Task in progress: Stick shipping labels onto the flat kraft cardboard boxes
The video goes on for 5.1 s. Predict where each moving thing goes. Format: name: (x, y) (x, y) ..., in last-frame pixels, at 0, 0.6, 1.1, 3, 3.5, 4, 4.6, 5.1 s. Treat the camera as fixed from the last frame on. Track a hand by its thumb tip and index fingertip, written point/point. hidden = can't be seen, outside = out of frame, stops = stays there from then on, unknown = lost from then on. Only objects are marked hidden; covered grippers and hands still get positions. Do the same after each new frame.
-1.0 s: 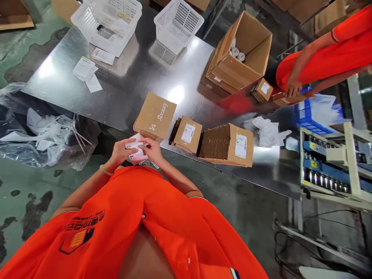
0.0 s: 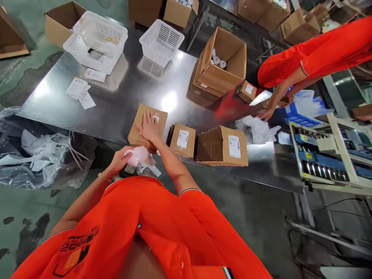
strip of white shipping labels: (138, 157) (143, 158) (129, 160) hidden (138, 159) (132, 163) (138, 157) (133, 155)
flat kraft cardboard box: (148, 125) (187, 131) (186, 140) (186, 140) hidden hidden hidden hidden
flat kraft cardboard box: hidden (149, 127) (149, 127) (149, 125) (184, 135) stops
left hand: (133, 153)/(133, 150) (139, 157)/(139, 151) (122, 148)/(127, 145) unknown
right hand: (140, 121)/(147, 112) (191, 138)/(193, 135) (133, 161)/(134, 154) (162, 131)/(160, 132) (181, 140)/(184, 138) (134, 156)/(135, 151) (147, 143)/(145, 144) (147, 119)/(154, 109)

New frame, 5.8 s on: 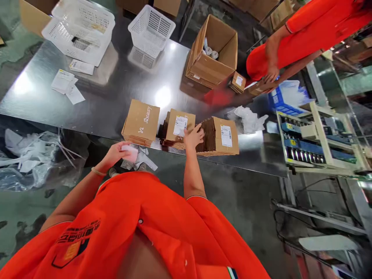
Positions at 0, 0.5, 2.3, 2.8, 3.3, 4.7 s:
strip of white shipping labels: (130, 154) (126, 152) (132, 151) (124, 152) (128, 152) (138, 153)
flat kraft cardboard box: (142, 121) (142, 121) (174, 121) (184, 131) stops
flat kraft cardboard box: hidden hidden (142, 121) (142, 121) (142, 121) (158, 123)
left hand: (134, 152)/(133, 146) (120, 143)/(119, 138) (136, 144)/(136, 142) unknown
right hand: (182, 128)/(187, 126) (128, 148)/(131, 145) (181, 125)/(181, 124) (129, 155)/(131, 153) (128, 148)/(130, 145) (175, 128)/(172, 125)

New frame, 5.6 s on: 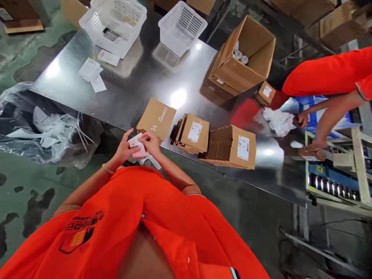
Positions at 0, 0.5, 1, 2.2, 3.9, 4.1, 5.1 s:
flat kraft cardboard box: hidden hidden hidden (157, 119) (157, 119) (156, 119) (195, 130)
left hand: (138, 143)/(134, 133) (146, 146)/(145, 140) unknown
right hand: (138, 139)/(142, 138) (150, 135)/(148, 137) (162, 111)/(168, 102) (138, 144)/(139, 138) (149, 116)/(155, 106) (161, 116)/(168, 110) (136, 145)/(136, 138)

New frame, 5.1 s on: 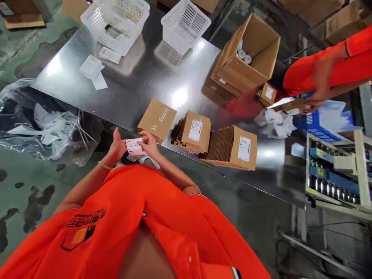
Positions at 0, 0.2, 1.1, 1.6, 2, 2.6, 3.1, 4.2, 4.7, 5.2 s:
strip of white shipping labels: (135, 147) (136, 146) (140, 145) (142, 144) (147, 144) (136, 145) (145, 145) (147, 142) (147, 144) (137, 147)
flat kraft cardboard box: (158, 119) (158, 119) (158, 119) (159, 119) (198, 121) (200, 131) (200, 131) (200, 131) hidden hidden
flat kraft cardboard box: hidden hidden hidden hidden (159, 118) (159, 118) (159, 118) (159, 119) (199, 128) (199, 128)
left hand: (129, 132)/(129, 131) (140, 144)/(137, 136) unknown
right hand: (136, 144)/(137, 137) (137, 141)/(137, 137) (160, 113)/(168, 102) (167, 127)/(169, 127) (205, 130)/(206, 129) (138, 147)/(141, 141) (147, 143)/(146, 145) (171, 123)/(171, 123) (162, 143)/(164, 139) (137, 140)/(139, 138)

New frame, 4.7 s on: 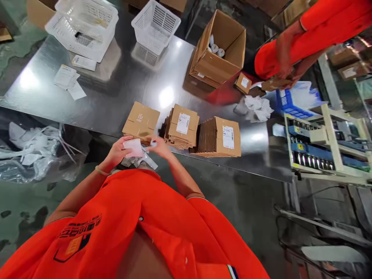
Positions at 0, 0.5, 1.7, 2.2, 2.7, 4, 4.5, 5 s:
strip of white shipping labels: (133, 148) (123, 153) (127, 145) (129, 146) (119, 149) (122, 148) (130, 146) (123, 143)
flat kraft cardboard box: (142, 122) (142, 122) (142, 122) (180, 117) (185, 122) (185, 122) (185, 122) hidden
flat kraft cardboard box: hidden hidden hidden (141, 122) (141, 122) (141, 122) (153, 120) (184, 125)
left hand: (132, 148)/(130, 138) (127, 151)/(124, 143) (125, 137)/(126, 129) (132, 141)/(133, 139) (110, 134)/(108, 136) (123, 143)/(123, 145) (132, 140)/(133, 133) (122, 140)/(118, 132)
right hand: (149, 145)/(151, 140) (123, 146)/(125, 144) (150, 121)/(155, 116) (188, 125)/(191, 123) (123, 148)/(123, 145) (137, 119)/(143, 110) (163, 127)/(164, 125) (128, 151)/(131, 150)

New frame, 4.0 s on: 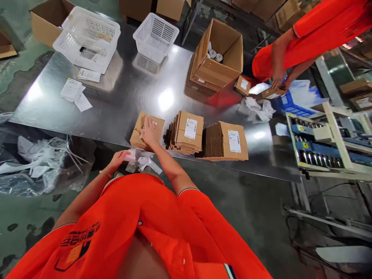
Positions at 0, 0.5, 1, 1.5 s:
strip of white shipping labels: (130, 157) (138, 154) (132, 152) (130, 161)
flat kraft cardboard box: (148, 130) (159, 127) (191, 131) (191, 131)
left hand: (131, 152)/(130, 153) (140, 148)/(140, 142) (131, 149)/(126, 142) (134, 160)/(131, 153)
right hand: (143, 127)/(148, 118) (169, 133)/(169, 132) (137, 160)/(139, 159) (130, 155)/(131, 153)

